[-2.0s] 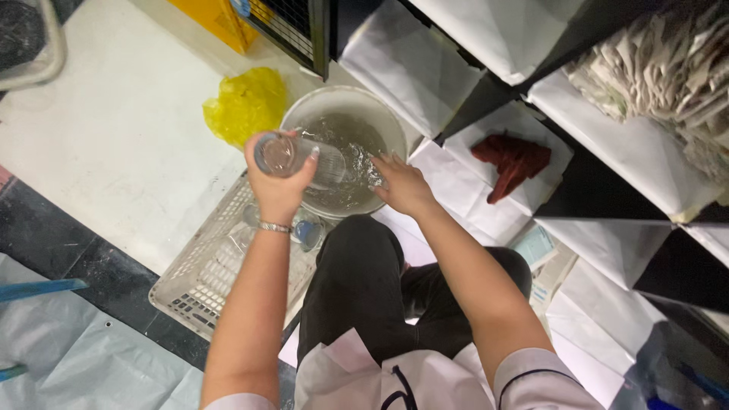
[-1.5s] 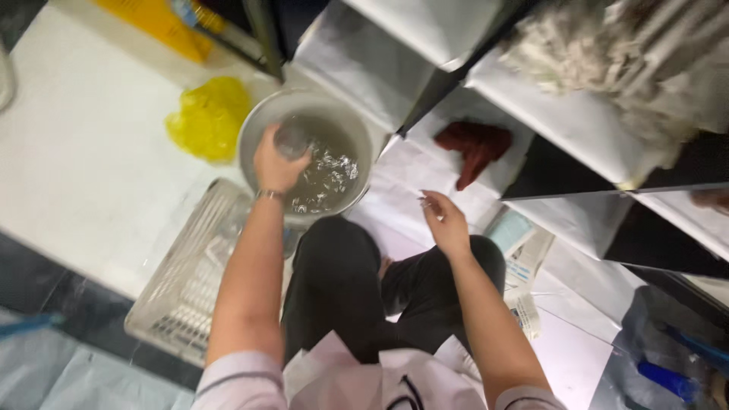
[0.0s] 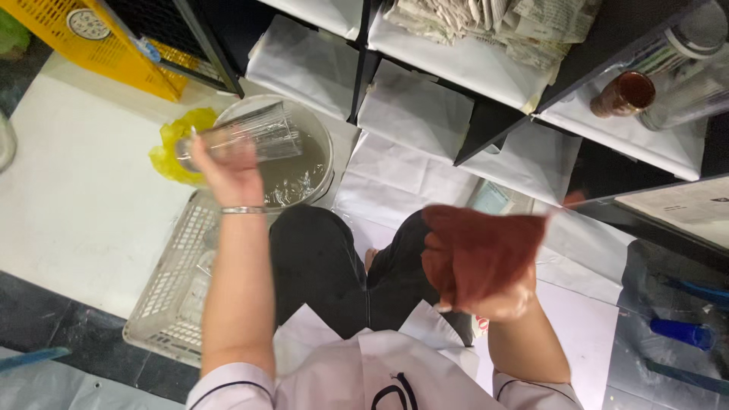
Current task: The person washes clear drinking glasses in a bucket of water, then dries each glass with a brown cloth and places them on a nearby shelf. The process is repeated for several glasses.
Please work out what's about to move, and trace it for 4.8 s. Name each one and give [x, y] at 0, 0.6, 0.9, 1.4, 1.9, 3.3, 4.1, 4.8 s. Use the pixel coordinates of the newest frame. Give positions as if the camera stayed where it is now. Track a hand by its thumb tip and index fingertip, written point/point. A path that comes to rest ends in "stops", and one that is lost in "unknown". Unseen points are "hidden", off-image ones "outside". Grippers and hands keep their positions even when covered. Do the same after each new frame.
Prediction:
tall clear ribbed glass: [245, 137] [355, 244] [344, 260] [337, 258] [342, 260] [418, 255] [425, 292] [427, 311]
brown cloth: [481, 257] [401, 292] [390, 287] [396, 296] [400, 296] [468, 291] [452, 300] [462, 334]
left hand: [193, 140]/[208, 132] [381, 245]/[412, 232] [380, 260]/[402, 240] [339, 243]/[398, 234] [340, 248]/[409, 237] [422, 315]/[442, 285] [423, 299]/[400, 272] [423, 309]/[443, 296]
right hand: [432, 261]/[444, 239] [415, 289]/[413, 238] [428, 295]/[429, 273] [426, 308]/[455, 271] [434, 321]/[435, 293] [435, 316]/[494, 285] [433, 361]/[468, 326] [423, 381]/[427, 343]

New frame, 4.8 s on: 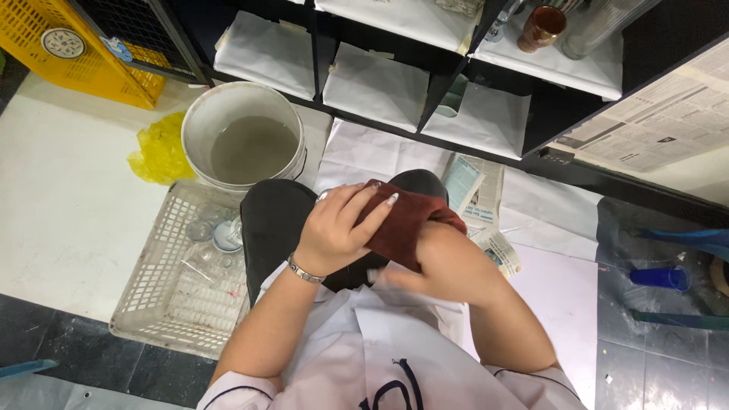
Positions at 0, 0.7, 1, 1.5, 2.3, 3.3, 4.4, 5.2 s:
tall clear ribbed glass: [382, 219] [374, 202] [380, 214] [384, 210] [393, 229] [363, 184] [442, 200] [231, 83]
brown cloth: [408, 223] [397, 205] [405, 217] [406, 210] [414, 200] [545, 294] [404, 200] [403, 186]
left hand: [380, 223]/[391, 197] [375, 207]/[375, 179] [386, 230]/[377, 187] [382, 226]/[378, 182] [397, 261]/[387, 185] [376, 244]/[356, 172] [408, 238]/[378, 166] [217, 53]/[215, 42]
right hand: [380, 274]/[384, 245] [388, 213]/[386, 211] [395, 279]/[380, 239] [380, 238]/[386, 227] [453, 179]/[452, 189] [492, 285]/[474, 239] [391, 246]/[423, 174] [462, 181]/[425, 155]

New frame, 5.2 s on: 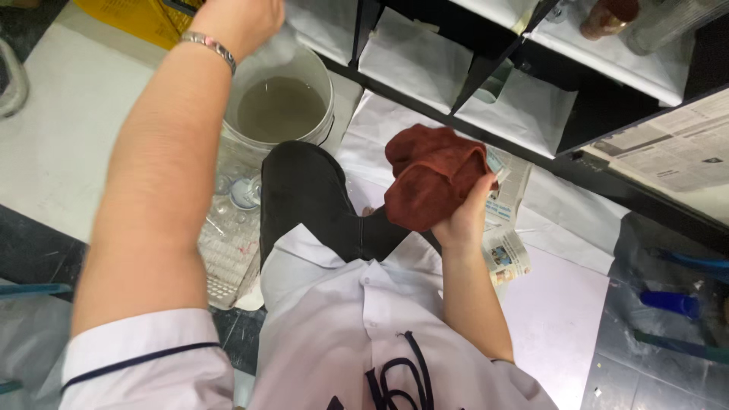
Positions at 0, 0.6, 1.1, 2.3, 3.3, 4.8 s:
tall clear ribbed glass: [271, 48] [271, 29] [287, 44] [456, 186] [437, 239] [386, 186]
brown cloth: [433, 177] [452, 180] [459, 174] [528, 121] [456, 246] [497, 227]
left hand: [261, 15]/[261, 3] [244, 25]/[247, 1] [302, 93]/[280, 71] [444, 249]/[427, 189] [379, 240]/[413, 193] [361, 209]/[357, 167]
right hand: [497, 179]/[460, 148] [519, 190]/[479, 149] [517, 203]/[483, 159] [532, 176]/[507, 138] [486, 348]/[427, 231] [504, 236]/[505, 204]

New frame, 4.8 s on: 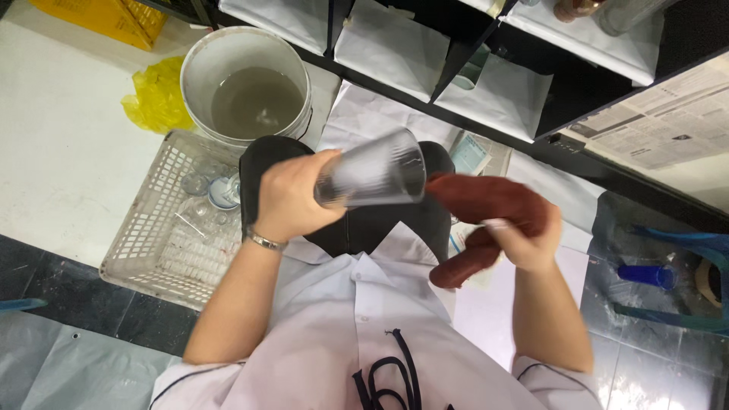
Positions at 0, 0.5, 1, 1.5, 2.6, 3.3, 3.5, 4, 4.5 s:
tall clear ribbed glass: [371, 173] [374, 147] [409, 139] [393, 144] [506, 177] [448, 170] [435, 155] [502, 164] [418, 194]
brown cloth: [484, 211] [550, 204] [369, 205] [379, 209] [450, 184] [425, 197] [450, 190] [457, 201] [404, 257]
left hand: [346, 199]/[341, 155] [388, 209]/[371, 161] [412, 229]/[413, 176] [395, 225]/[407, 182] [371, 194]/[362, 156] [439, 239]/[413, 151] [456, 254]/[464, 180] [430, 256]/[421, 193] [386, 227]/[379, 156]
right hand: [491, 220]/[492, 187] [521, 262]/[546, 216] [369, 254]/[371, 185] [441, 193]/[454, 190] [442, 198]/[489, 171] [439, 209]/[424, 162] [450, 189]/[420, 154] [476, 201]/[449, 163] [413, 239]/[429, 180]

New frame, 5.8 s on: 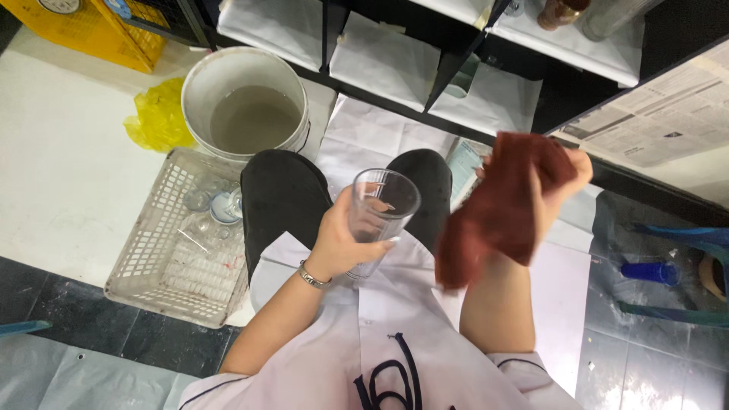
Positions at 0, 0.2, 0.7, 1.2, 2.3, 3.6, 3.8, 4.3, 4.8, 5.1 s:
tall clear ribbed glass: [377, 219] [396, 217] [387, 218] [384, 216] [385, 241] [543, 148] [635, 81] [683, 19] outside outside
brown cloth: [503, 205] [451, 176] [421, 178] [404, 193] [419, 237] [361, 149] [338, 172] [328, 182] [332, 186] [334, 189]
left hand: [388, 244]/[373, 188] [401, 249]/[378, 187] [397, 245]/[378, 186] [392, 246]/[381, 188] [368, 269]/[383, 206] [339, 161]/[347, 149] [309, 160]/[334, 157] [302, 170]/[318, 168] [308, 173]/[324, 173] [310, 176]/[325, 176]
right hand: [505, 156]/[539, 154] [424, 184]/[472, 163] [384, 268]/[389, 232] [401, 242]/[412, 226] [433, 185]/[424, 194] [458, 182]/[498, 155] [536, 117]/[590, 102] [593, 53]/[649, 68] [600, 49]/[667, 56] [604, 46]/[669, 53]

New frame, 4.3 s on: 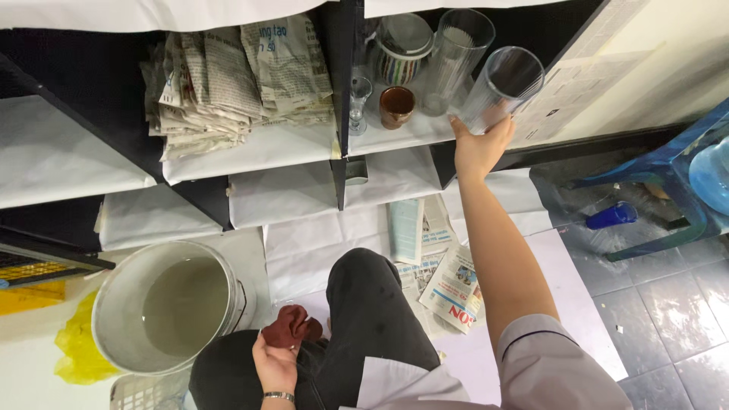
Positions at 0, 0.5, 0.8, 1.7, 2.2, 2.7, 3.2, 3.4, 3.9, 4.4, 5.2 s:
tall clear ribbed glass: [499, 91] [496, 75] [497, 73] [479, 85] [476, 83] [477, 80] [473, 71] [471, 70] [488, 42] [488, 42] hidden
brown cloth: [292, 328] [298, 327] [301, 327] [304, 325] [308, 328] [313, 330] [312, 332] [312, 330] [314, 326] [310, 323] [301, 201]
left hand: [260, 335]/[275, 319] [268, 332]/[284, 318] [271, 331]/[286, 318] [279, 327]/[289, 319] [289, 326]/[297, 322] [293, 326]/[301, 324] [293, 326]/[303, 324] [294, 326]/[303, 325] [295, 322]/[304, 324] [289, 327]/[297, 319] outside/[226, 398]
right hand: [451, 118]/[500, 110] [454, 111]/[507, 98] [456, 107]/[507, 95] [456, 72]/[473, 45] [457, 77]/[472, 54] [485, 89]/[501, 34] [488, 76]/[511, 38] [487, 77]/[509, 34] [437, 89]/[454, 42] [384, 144]/[409, 96] [305, 209]/[321, 182]

